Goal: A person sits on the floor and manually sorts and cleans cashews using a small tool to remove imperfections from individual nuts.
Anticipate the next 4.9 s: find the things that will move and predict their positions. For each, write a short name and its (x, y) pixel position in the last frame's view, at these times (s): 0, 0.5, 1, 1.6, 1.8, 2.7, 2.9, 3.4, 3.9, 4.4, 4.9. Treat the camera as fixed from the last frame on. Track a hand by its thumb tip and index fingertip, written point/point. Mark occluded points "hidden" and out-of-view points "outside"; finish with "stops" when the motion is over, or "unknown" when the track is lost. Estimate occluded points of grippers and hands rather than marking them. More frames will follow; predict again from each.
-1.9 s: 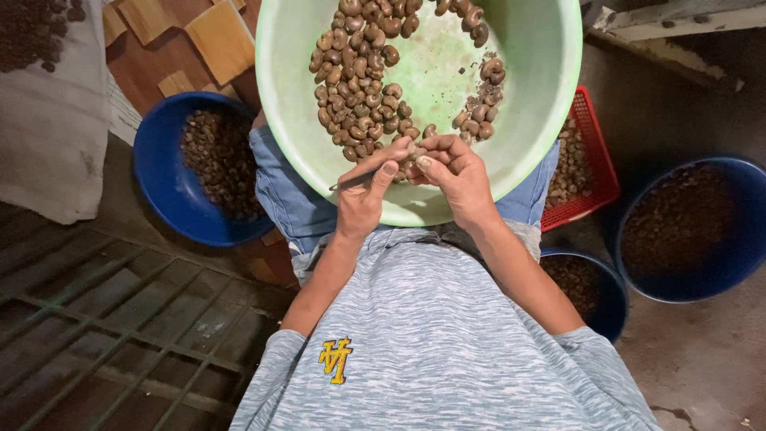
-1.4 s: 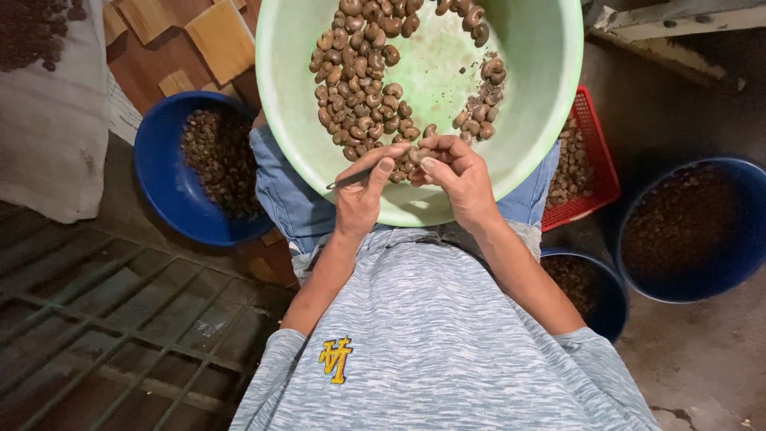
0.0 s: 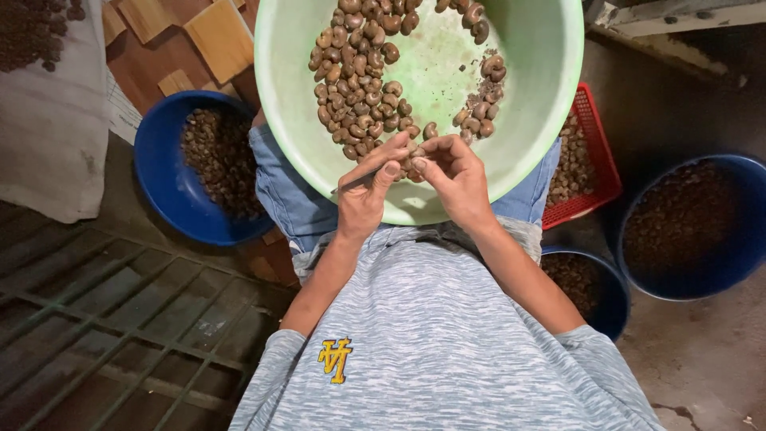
small dark metal knife: (365, 178) (367, 181) (368, 181) (365, 179) (368, 178) (363, 166) (351, 168) (335, 169) (347, 168) (352, 167) (344, 166)
left hand: (395, 164)/(408, 148) (399, 165)/(410, 150) (398, 166)/(411, 151) (394, 165)/(407, 152) (397, 161)/(408, 149) (390, 154)/(398, 143) (380, 154)/(387, 142) (357, 156)/(366, 140) (367, 154)/(382, 143) (371, 153)/(384, 142) (363, 154)/(375, 142)
right hand: (418, 161)/(424, 149) (423, 161)/(422, 146) (427, 157)/(423, 136) (429, 158)/(419, 138) (440, 158)/(431, 140) (688, 160)/(712, 148) (591, 117)/(608, 87) (403, 89)/(399, 86) (391, 102)/(385, 86) (393, 100)/(391, 91) (385, 114)/(376, 99)

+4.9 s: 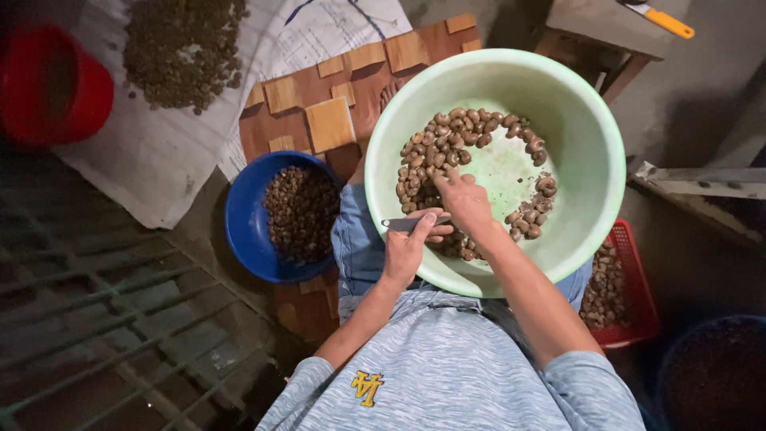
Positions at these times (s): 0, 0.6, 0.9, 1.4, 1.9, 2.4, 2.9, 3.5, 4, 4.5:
small dark metal knife: (410, 224) (408, 226) (411, 225) (435, 236) (435, 225) (438, 223) (439, 228) (437, 228) (430, 228) (433, 232)
brown cashew nut: hidden hidden (468, 194) (481, 209) (479, 219) (477, 219) (482, 220) (480, 220) stops
left hand: (429, 217)/(440, 212) (426, 218)/(436, 210) (436, 218)/(443, 205) (463, 228)/(474, 221) (460, 219)/(470, 215) (464, 217)/(475, 211) (467, 219)/(478, 213) (476, 228)/(476, 216) (458, 221)/(468, 210) (463, 229)/(476, 219)
right hand: (444, 197)/(440, 183) (447, 197)/(452, 187) (476, 197)/(470, 187) (487, 215)/(485, 202) (485, 225)/(479, 209) (487, 228)/(484, 209) (485, 228)/(487, 211) (486, 227)/(493, 217) (480, 228)/(489, 216) (472, 228)/(478, 213)

